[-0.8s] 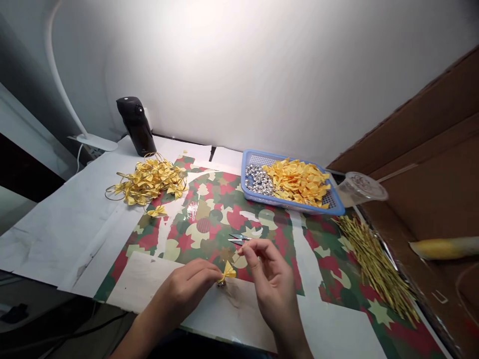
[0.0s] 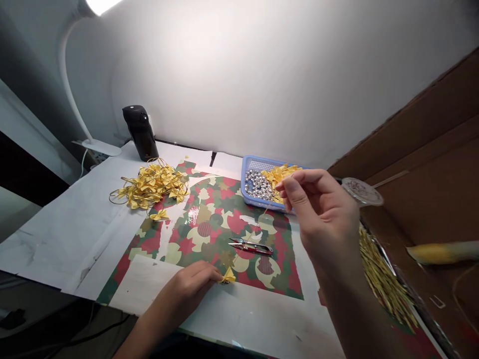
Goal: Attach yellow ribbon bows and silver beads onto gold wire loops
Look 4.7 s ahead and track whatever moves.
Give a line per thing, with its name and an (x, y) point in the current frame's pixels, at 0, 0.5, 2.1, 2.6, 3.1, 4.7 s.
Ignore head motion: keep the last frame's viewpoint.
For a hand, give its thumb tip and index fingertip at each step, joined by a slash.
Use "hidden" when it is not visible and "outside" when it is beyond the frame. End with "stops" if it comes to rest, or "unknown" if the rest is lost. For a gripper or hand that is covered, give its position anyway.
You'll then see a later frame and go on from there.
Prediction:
yellow ribbon bow with silver bead: (228, 277) (231, 291) (252, 281) (248, 279) (244, 277) (244, 277)
needle with thin thread: (262, 219) (261, 216) (299, 268) (298, 265) (297, 261) (289, 266)
left hand: (214, 278)/(222, 284) (217, 288)/(222, 296) (229, 271)/(237, 288) unknown
right hand: (286, 179)/(285, 186) (286, 168)/(285, 173) (310, 240)/(308, 250) (356, 251)/(355, 257) (361, 268)/(351, 267) (340, 311)/(322, 298)

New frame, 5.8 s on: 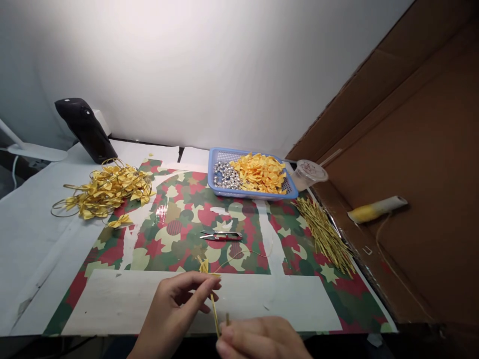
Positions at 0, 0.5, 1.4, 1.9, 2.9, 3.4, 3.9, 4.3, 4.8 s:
yellow ribbon bow with silver bead: (205, 269) (205, 269) (205, 269) (205, 269) (205, 269) (205, 269) (205, 269) (209, 271) (215, 275)
gold wire loop: (217, 321) (221, 320) (228, 291) (225, 292) (222, 299) (223, 303) (226, 299) (217, 293) (223, 290)
needle with thin thread: (245, 252) (244, 252) (247, 257) (247, 256) hidden hidden hidden (257, 257) (257, 255)
left hand: (215, 276)/(221, 285) (224, 276)/(214, 279) (231, 294)/(228, 296) (231, 289)/(229, 292) (230, 291)/(226, 306) (224, 294)/(224, 310) (206, 283)/(200, 292) (202, 278)/(199, 285) (210, 276)/(212, 283)

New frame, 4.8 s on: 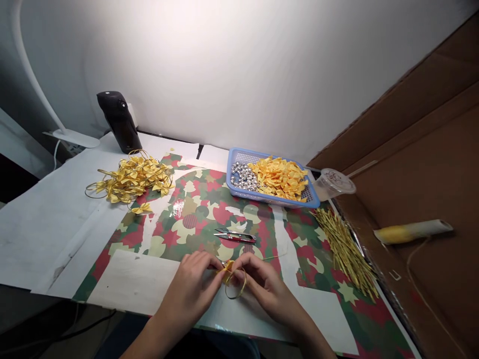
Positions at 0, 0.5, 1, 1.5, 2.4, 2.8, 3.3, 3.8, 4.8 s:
yellow ribbon bow with silver bead: (228, 269) (226, 275) (224, 273) (224, 278) (225, 285) (227, 287) (227, 287) (226, 289) (223, 288)
gold wire loop: (236, 284) (240, 278) (234, 283) (242, 268) (272, 273) (275, 266) (299, 248) (227, 301) (221, 306)
needle with thin thread: (274, 256) (267, 254) (265, 253) (259, 259) (249, 269) (250, 260) (239, 244) (242, 241) (242, 245)
left hand: (222, 270)/(224, 276) (229, 272)/(221, 276) (229, 276)/(215, 274) (228, 277)/(226, 275) (226, 284)/(223, 289) (229, 284)/(225, 290) (227, 283)/(225, 291) (229, 285)/(227, 293) (234, 294)/(216, 286)
right hand: (236, 268)/(234, 274) (243, 265)/(241, 274) (239, 273)/(237, 284) (238, 261)/(232, 265) (265, 271)/(258, 282) (270, 252)/(264, 256) (287, 249)/(282, 254) (233, 285)/(228, 292) (231, 291)/(224, 294)

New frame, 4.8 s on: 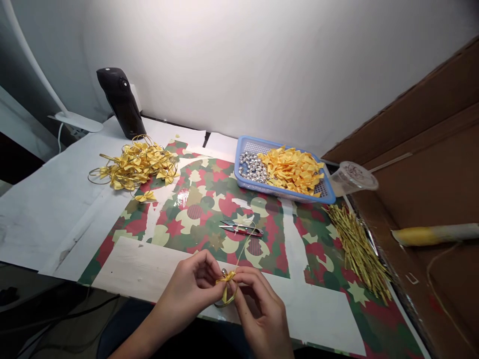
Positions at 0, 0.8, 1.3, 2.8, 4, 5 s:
yellow ribbon bow with silver bead: (227, 281) (220, 287) (222, 283) (204, 243) (185, 296) (191, 328)
gold wire loop: (224, 298) (218, 303) (222, 298) (199, 251) (178, 303) (165, 337)
needle with thin thread: (247, 237) (261, 239) (265, 253) (247, 251) (233, 321) hidden
left hand: (238, 288)/(219, 278) (221, 293)/(207, 285) (223, 289)/(209, 284) (207, 245)/(182, 245) (186, 308)/(158, 290) (185, 351)/(164, 309)
right hand: (234, 283)/(227, 286) (277, 217)/(269, 220) (268, 244)/(262, 241) (270, 249)/(267, 256) (267, 346)/(265, 342) (201, 349)/(204, 311)

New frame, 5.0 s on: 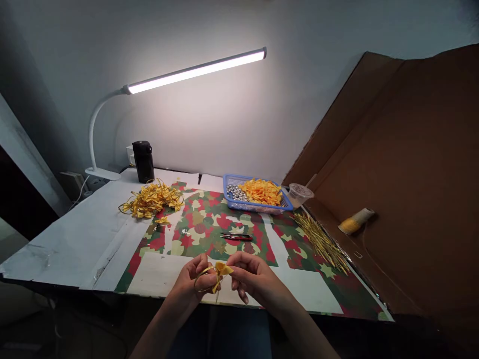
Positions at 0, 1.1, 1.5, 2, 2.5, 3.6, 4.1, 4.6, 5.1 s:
yellow ribbon bow with silver bead: (220, 272) (216, 253) (213, 250) (212, 249) (211, 246) (207, 245) (206, 244) (212, 250) (216, 257)
gold wire loop: (205, 281) (212, 262) (208, 258) (209, 254) (208, 253) (201, 252) (196, 251) (203, 258) (209, 268)
needle with thin thread: hidden (227, 265) (262, 260) (188, 262) (186, 263) (250, 260) (247, 262) (225, 265) hidden
left hand: (220, 275)/(199, 275) (218, 253)/(197, 263) (215, 251)/(193, 259) (213, 249)/(194, 254) (212, 249)/(193, 254) (209, 244)/(186, 253) (206, 244)/(184, 254) (211, 247)/(191, 257) (213, 257)/(194, 265)
right hand: (229, 269)/(225, 270) (231, 261)/(229, 263) (312, 254)/(315, 262) (224, 266)/(223, 264) (210, 256)/(205, 264) (291, 265)/(295, 280) (280, 263)/(282, 267) (236, 265)/(235, 260) (223, 254)/(217, 251)

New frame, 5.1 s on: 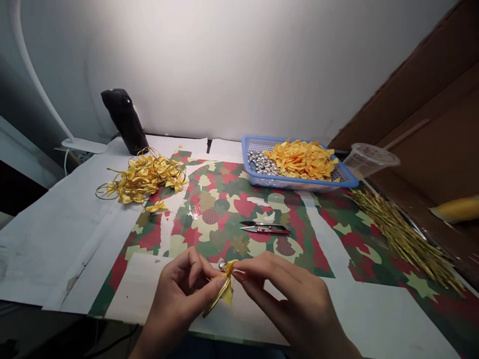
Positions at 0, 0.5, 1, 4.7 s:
yellow ribbon bow with silver bead: (228, 278) (228, 283) (229, 284) (206, 252)
gold wire loop: (216, 297) (213, 297) (215, 295) (192, 270)
left hand: (224, 276)/(192, 289) (231, 277)/(194, 285) (230, 278)/(194, 286) (207, 253)/(171, 274)
right hand: (241, 276)/(230, 274) (245, 285)/(233, 283) (241, 283)/(235, 292) (338, 315)/(315, 299)

